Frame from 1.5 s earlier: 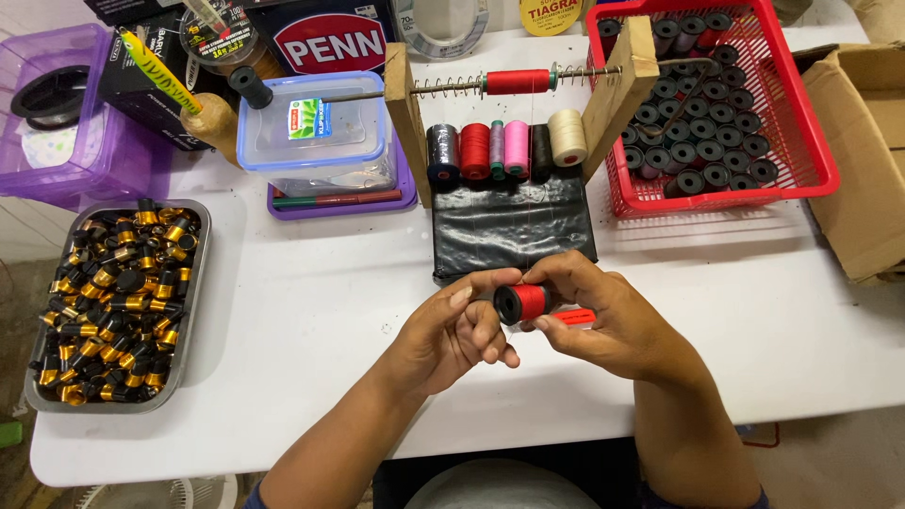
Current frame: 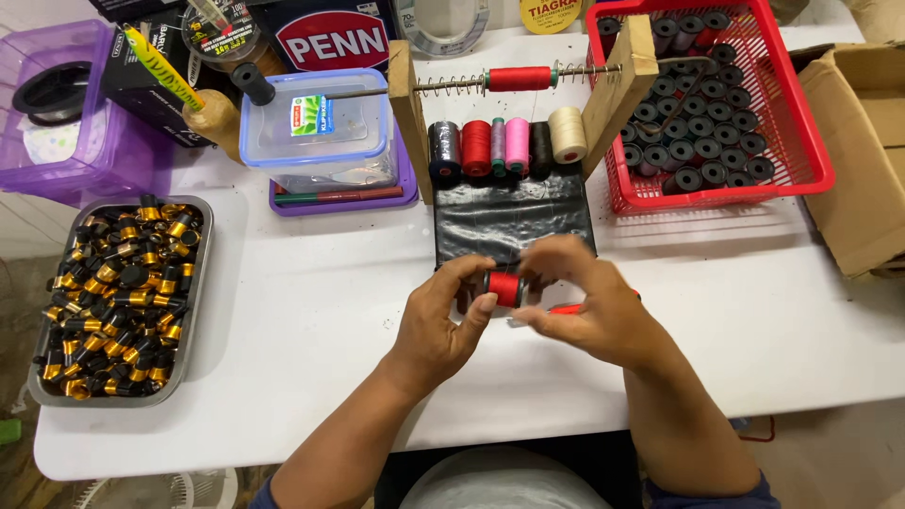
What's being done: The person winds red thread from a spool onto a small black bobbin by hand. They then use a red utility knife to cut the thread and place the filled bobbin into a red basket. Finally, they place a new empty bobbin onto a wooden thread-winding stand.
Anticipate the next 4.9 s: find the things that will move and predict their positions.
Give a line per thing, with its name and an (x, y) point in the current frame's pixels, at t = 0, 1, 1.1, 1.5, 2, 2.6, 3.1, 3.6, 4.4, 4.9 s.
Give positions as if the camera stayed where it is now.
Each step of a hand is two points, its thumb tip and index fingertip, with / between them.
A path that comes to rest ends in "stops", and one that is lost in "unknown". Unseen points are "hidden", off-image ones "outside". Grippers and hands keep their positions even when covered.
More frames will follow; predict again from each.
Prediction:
small black bobbin with red thread: (503, 288) (514, 310) (515, 311) (513, 324) (516, 337) (528, 343) (520, 335) (526, 345) (514, 351) (428, 370)
red utility knife: (570, 310) (570, 310) (570, 310) (570, 310) (570, 310) (576, 316) (581, 313) (596, 330) (698, 306) (546, 321)
left hand: (491, 298)/(490, 264) (510, 326)/(503, 286) (511, 327)/(504, 287) (511, 336)/(503, 300) (515, 349)/(504, 317) (523, 365)/(511, 322) (523, 355)/(502, 294) (526, 352)/(537, 320) (516, 362)/(516, 304) (432, 396)/(406, 365)
right hand: (518, 318)/(522, 260) (513, 161)/(567, 207) (515, 160)/(564, 201) (521, 181)/(539, 193) (580, 302)/(582, 279) (587, 325)/(584, 310) (603, 316)/(595, 304) (613, 326)/(610, 319) (699, 324)/(706, 297) (558, 333)/(552, 316)

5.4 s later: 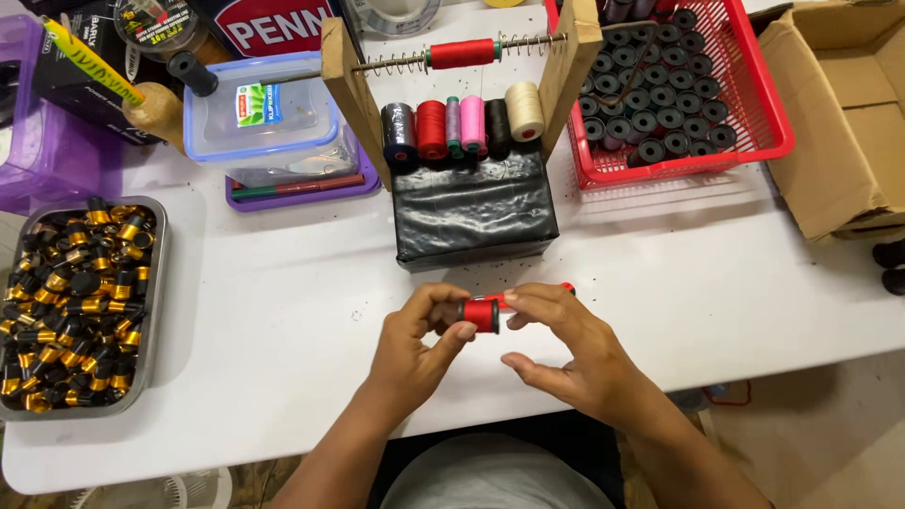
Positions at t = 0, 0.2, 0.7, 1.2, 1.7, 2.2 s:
small black bobbin with red thread: (479, 315) (493, 314) (601, 232) (626, 139) (621, 155) (621, 157)
left hand: (471, 325)/(466, 302) (486, 326)/(481, 302) (493, 338)/(494, 300) (508, 348)/(505, 323) (513, 351)/(509, 330) (516, 351)/(508, 333)
right hand: (505, 360)/(509, 302) (512, 344)/(513, 303) (620, 263)/(634, 223) (635, 145)/(635, 123) (622, 161)/(628, 143) (623, 161)/(642, 155)

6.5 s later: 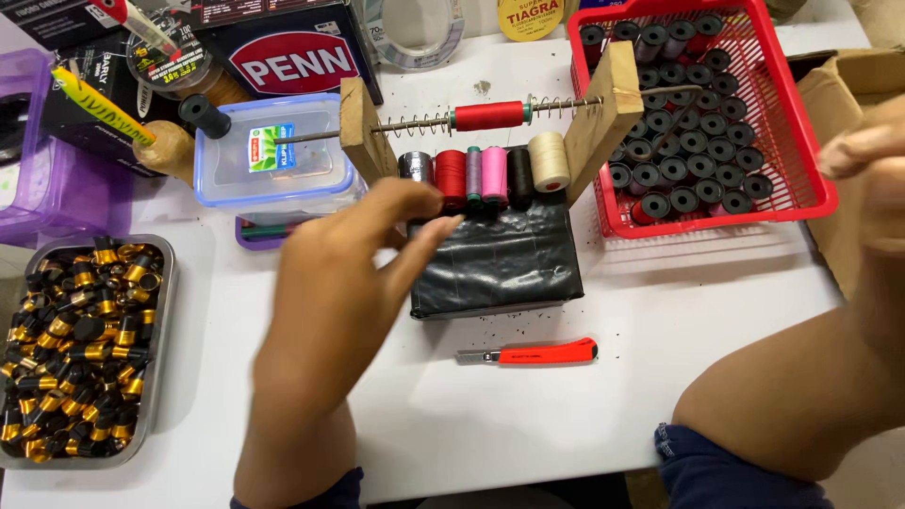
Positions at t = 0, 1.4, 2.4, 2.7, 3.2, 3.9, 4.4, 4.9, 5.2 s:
left hand: (448, 229)/(434, 215) (485, 205)/(467, 209) (480, 222)/(464, 222) (485, 226)/(469, 227) (485, 226)/(469, 228) (456, 224)/(444, 226) (464, 226)/(449, 232) (484, 218)/(461, 223) (501, 207)/(480, 216)
right hand: (849, 139)/(827, 153) (515, 161)/(513, 84) (510, 163)/(520, 111) (518, 144)/(507, 70) (516, 158)/(518, 121) (566, 117)/(544, 87) (529, 120)/(507, 70) (526, 135)/(519, 109) (528, 115)/(508, 78)

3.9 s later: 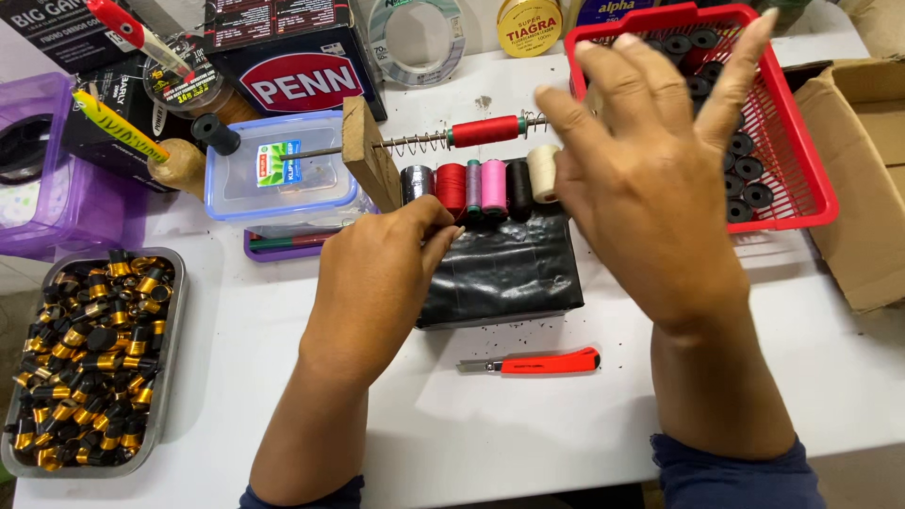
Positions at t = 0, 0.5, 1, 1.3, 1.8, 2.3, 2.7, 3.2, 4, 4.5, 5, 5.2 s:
left hand: (454, 233)/(443, 235) (462, 235)/(448, 241) (482, 227)/(460, 232) (498, 216)/(478, 225) (453, 222)/(467, 196) (473, 205)/(498, 163) (469, 202)/(490, 161) (468, 195)/(483, 158) (492, 196)/(483, 154) (494, 215)/(487, 195) (446, 150)/(425, 103) (460, 148)/(439, 107)
right hand: (557, 128)/(535, 100) (523, 132)/(500, 85) (520, 146)/(512, 122) (522, 127)/(502, 92) (537, 147)/(532, 106) (525, 153)/(510, 127) (524, 134)/(508, 105) (506, 165)/(505, 77) (517, 143)/(507, 112) (615, 113)/(639, 10) (687, 102)/(668, 106) (678, 100)/(664, 118)

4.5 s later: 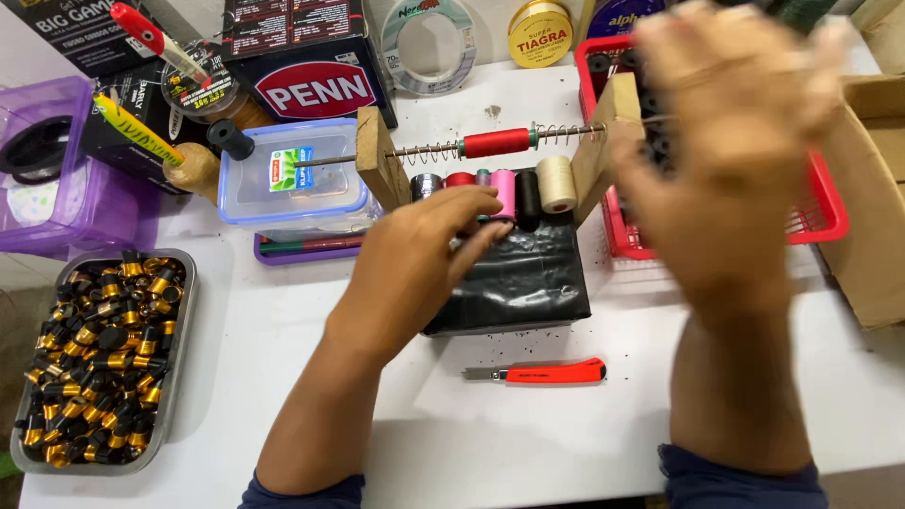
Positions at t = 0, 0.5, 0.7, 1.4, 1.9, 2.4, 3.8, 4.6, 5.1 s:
metal rod with bent crank end: (523, 139) (521, 136) (532, 137) (575, 130) (604, 127) (656, 119) (690, 116) (685, 118) (681, 117)
metal coil spring: (427, 153) (427, 153) (436, 148) (439, 146) hidden hidden hidden (413, 169) hidden
small white washer: hidden hidden hidden hidden hidden hidden (456, 145) (446, 148) (505, 233)
left hand: (503, 226)/(496, 205) (457, 160)/(437, 115) (470, 158)/(450, 119) (461, 144)/(454, 121) (460, 145)/(452, 123) (458, 145)/(451, 123) (461, 152)/(454, 125) (465, 178)/(443, 128) (525, 292)/(510, 295)
right hand: (625, 127)/(650, 28) (696, 116)/(678, 120) (687, 114)/(673, 131) (722, 107)/(718, 130) (762, 109)/(759, 124) (800, 100)/(795, 120) (862, 94)/(859, 109) stops

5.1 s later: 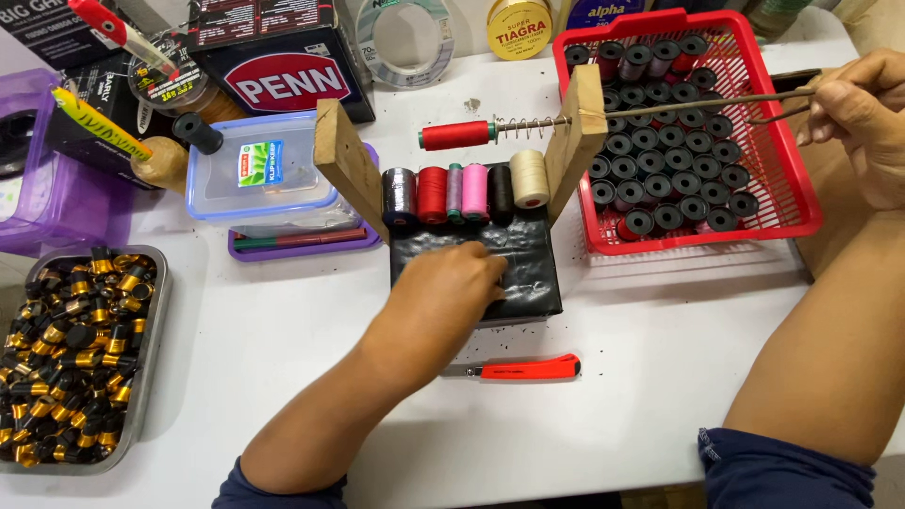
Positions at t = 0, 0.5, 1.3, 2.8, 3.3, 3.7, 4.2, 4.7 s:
slim red thread spool with green core: (455, 136) (455, 136) (455, 136) (385, 141) (389, 194) (490, 191) (505, 180) (506, 177)
small white washer: (468, 228) (509, 278) stops
left hand: (497, 288)/(482, 291) (488, 290)/(475, 276) (495, 290)/(490, 236) (370, 157)/(361, 133) (389, 223)/(380, 202) (491, 214)/(476, 185) (531, 209)/(488, 171) (509, 242)/(517, 137)
right hand: (827, 87)/(832, 106) (823, 90)/(830, 108) (822, 90)/(829, 108) (820, 92)/(823, 107) (813, 90)/(817, 108) (808, 87)/(811, 104) stops

